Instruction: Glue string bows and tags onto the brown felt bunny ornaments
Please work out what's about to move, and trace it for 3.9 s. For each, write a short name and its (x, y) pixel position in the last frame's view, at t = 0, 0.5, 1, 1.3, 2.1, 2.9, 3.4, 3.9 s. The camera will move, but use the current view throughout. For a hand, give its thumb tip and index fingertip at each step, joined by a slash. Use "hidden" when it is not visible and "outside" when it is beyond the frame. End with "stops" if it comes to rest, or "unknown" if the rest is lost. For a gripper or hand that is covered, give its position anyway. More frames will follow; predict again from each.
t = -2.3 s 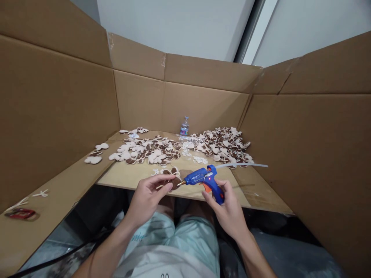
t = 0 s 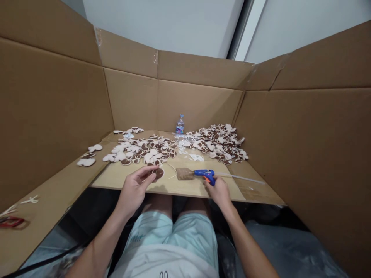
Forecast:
brown felt bunny ornament: (157, 171) (146, 168) (149, 171) (155, 174) (164, 183) (169, 185) (178, 203) hidden
small white tag: hidden hidden (160, 190) (169, 190) (170, 190) (171, 195) (181, 212) hidden
left hand: (157, 173)/(159, 168) (146, 169)/(148, 164) (148, 173)/(151, 167) (154, 180)/(158, 174) (162, 190)/(167, 186) (170, 193)/(169, 189) (187, 220)/(184, 208) (148, 163)/(153, 168)
right hand: (206, 179)/(209, 179) (155, 199)/(155, 183) (160, 190)/(158, 190) (170, 191)/(171, 188) (174, 192)/(174, 191) (178, 204)/(181, 180) (185, 205)/(182, 203) (216, 181)/(225, 158)

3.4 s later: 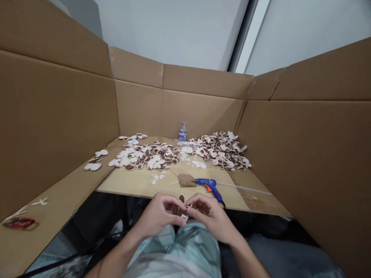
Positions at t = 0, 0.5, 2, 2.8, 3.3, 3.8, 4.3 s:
blue hot glue gun: (209, 185) (209, 185) (211, 177) (206, 181) (207, 183) (210, 184) (213, 183)
brown felt bunny ornament: hidden hidden (163, 178) (171, 183) stops
left hand: (190, 226)/(187, 214) (153, 168)/(157, 174) (163, 176)/(162, 175) (169, 188)/(174, 186) stops
right hand: (188, 211)/(185, 209) (219, 188)/(227, 165) (214, 188)/(214, 184) (205, 197)/(208, 184) (208, 197)/(209, 188) (211, 198)/(213, 186) (214, 199)/(216, 187)

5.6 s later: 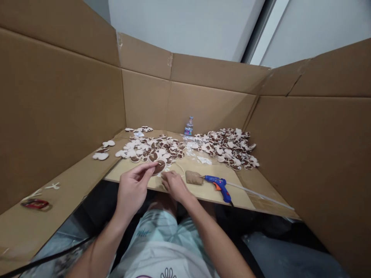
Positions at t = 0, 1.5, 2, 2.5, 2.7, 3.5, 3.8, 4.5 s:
brown felt bunny ornament: (158, 164) (161, 170) (163, 171) (166, 173) (166, 174) (168, 177) (170, 177) (185, 204)
small white tag: hidden (175, 173) (175, 185) (173, 182) (173, 183) (173, 188) (173, 188) hidden
left hand: (156, 168)/(157, 165) (156, 175)/(160, 177) (157, 180)/(166, 175) (161, 184)/(168, 178) (167, 187)/(170, 181) (169, 191)/(168, 187) (168, 186)/(167, 184) (194, 220)/(185, 211)
right hand: (163, 181)/(160, 175) (172, 174)/(176, 172) (178, 186)/(191, 189) (178, 185)/(188, 193) (178, 185)/(189, 193) (178, 188)/(189, 195) (177, 188)/(183, 179) (191, 204)/(187, 205)

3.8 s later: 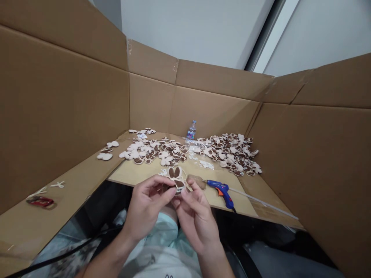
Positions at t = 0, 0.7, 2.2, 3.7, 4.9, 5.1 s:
blue hot glue gun: (221, 188) (221, 188) (224, 181) (221, 183) (219, 186) (217, 187)
brown felt bunny ornament: (177, 180) (189, 208) hidden hidden hidden hidden
brown felt bunny ornament: hidden hidden hidden (185, 178) (168, 168) (163, 166)
left hand: (175, 189)/(174, 186) (198, 225)/(190, 215) (167, 157)/(166, 153) (184, 188)/(185, 183) (168, 172)/(166, 168) (163, 170)/(161, 166)
right hand: (183, 191)/(189, 183) (196, 208)/(191, 209) (224, 190)/(222, 189) (218, 196)/(218, 187) (215, 191)/(219, 192) (212, 189)/(219, 186)

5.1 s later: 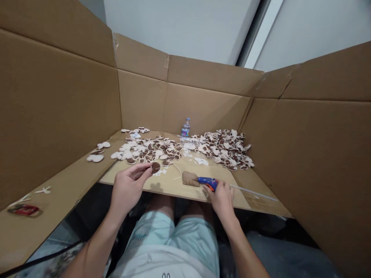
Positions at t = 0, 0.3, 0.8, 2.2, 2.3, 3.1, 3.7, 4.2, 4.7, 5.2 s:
brown felt bunny ornament: (154, 165) (153, 166) (151, 165) (162, 173) (163, 173) (167, 177) (170, 180) (183, 205) (189, 206) (192, 207)
small white tag: hidden hidden hidden (172, 188) (171, 188) (172, 187) (174, 190) (180, 203) (187, 215) (189, 219)
left hand: (154, 169)/(153, 166) (152, 170)/(151, 166) (150, 171)/(149, 167) (165, 183)/(168, 175) (165, 184)/(168, 175) (168, 188)/(173, 181) (172, 189)/(173, 185) (187, 219)/(189, 214) (191, 232)/(192, 210) (190, 212)/(193, 216)
right hand: (206, 186)/(213, 182) (165, 182)/(166, 178) (159, 194)/(158, 189) (177, 190)/(179, 189) (175, 190)/(177, 189) (175, 189)/(177, 192) (183, 188)/(184, 178) (187, 205)/(185, 203) (195, 202)/(195, 205) (199, 204)/(199, 207)

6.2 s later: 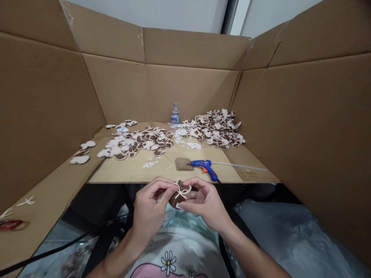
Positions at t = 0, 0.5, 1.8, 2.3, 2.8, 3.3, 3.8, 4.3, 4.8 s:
brown felt bunny ornament: (180, 194) (185, 189) (188, 181) hidden hidden hidden hidden hidden hidden
left hand: (174, 187)/(176, 192) (152, 182)/(155, 191) (154, 175)/(152, 183) (147, 173)/(140, 179) (144, 175)/(143, 179) (117, 198)/(114, 208) (103, 204)/(103, 205) (107, 205)/(103, 210) (105, 205)/(104, 212)
right hand: (180, 208)/(183, 187) (186, 196)/(190, 175) (185, 183)/(190, 181) (220, 145)/(230, 131) (203, 173)/(202, 170) (203, 176)/(203, 175) (203, 179)/(203, 178) stops

